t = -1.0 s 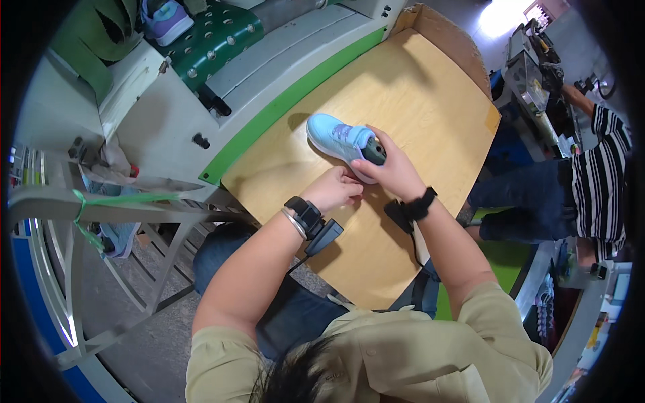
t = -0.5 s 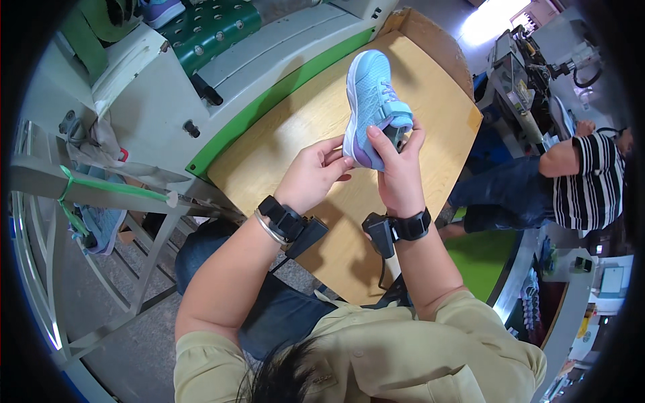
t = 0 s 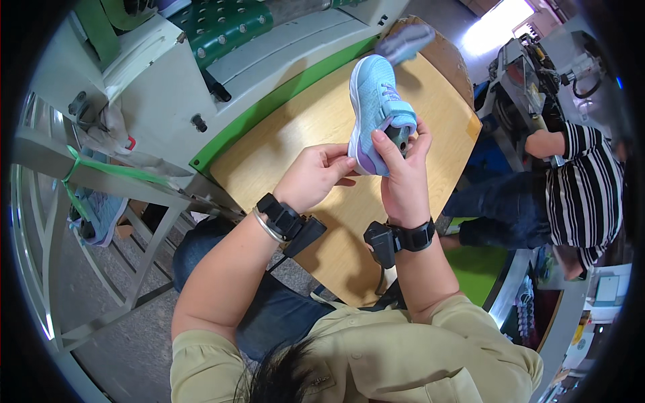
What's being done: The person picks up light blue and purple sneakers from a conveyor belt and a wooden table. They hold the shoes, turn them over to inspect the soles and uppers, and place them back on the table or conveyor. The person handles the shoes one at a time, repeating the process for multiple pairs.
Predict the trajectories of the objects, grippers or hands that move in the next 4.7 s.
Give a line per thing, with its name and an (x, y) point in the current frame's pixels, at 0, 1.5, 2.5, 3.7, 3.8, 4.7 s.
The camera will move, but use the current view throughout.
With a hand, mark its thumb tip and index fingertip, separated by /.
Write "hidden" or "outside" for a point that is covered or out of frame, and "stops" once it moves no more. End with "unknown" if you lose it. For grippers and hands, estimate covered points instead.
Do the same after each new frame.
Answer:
light blue and purple sneaker: (379, 114) (325, 151) (334, 169) (341, 179) (339, 179) (220, 17)
light blue and purple sneaker: (405, 43) (425, 96) (364, 158) (331, 175) stops
light blue and purple sneaker: hidden hidden hidden (389, 80) (386, 79) (387, 113)
left hand: (354, 159)/(363, 153) (308, 140)/(303, 139) (350, 182)/(339, 147) (342, 156)/(324, 141) (342, 154)/(324, 140) (201, 47)/(243, 29)
right hand: (380, 131)/(406, 115) (420, 107)/(442, 89) (357, 168)/(369, 142) (372, 98)/(399, 82) (372, 98)/(400, 81) (405, 126)/(423, 97)

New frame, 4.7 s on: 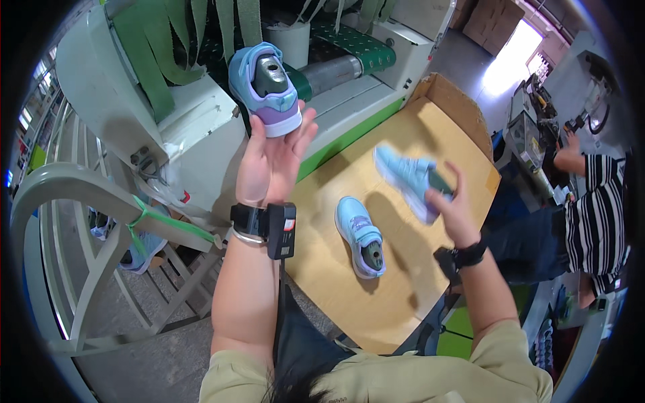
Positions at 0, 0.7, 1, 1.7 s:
light blue and purple sneaker: (265, 88) (249, 69) stops
light blue and purple sneaker: (411, 181) (346, 31) (346, 31) hidden
light blue and purple sneaker: hidden (429, 98) (429, 98) (420, 129)
left hand: (248, 115)/(284, 99) (320, 165)/(316, 164) (353, 189)/(347, 177) (355, 197)/(349, 185)
right hand: (427, 191)/(443, 161) (369, 142)/(369, 114) (396, 139)/(401, 119) (431, 100)/(435, 101)

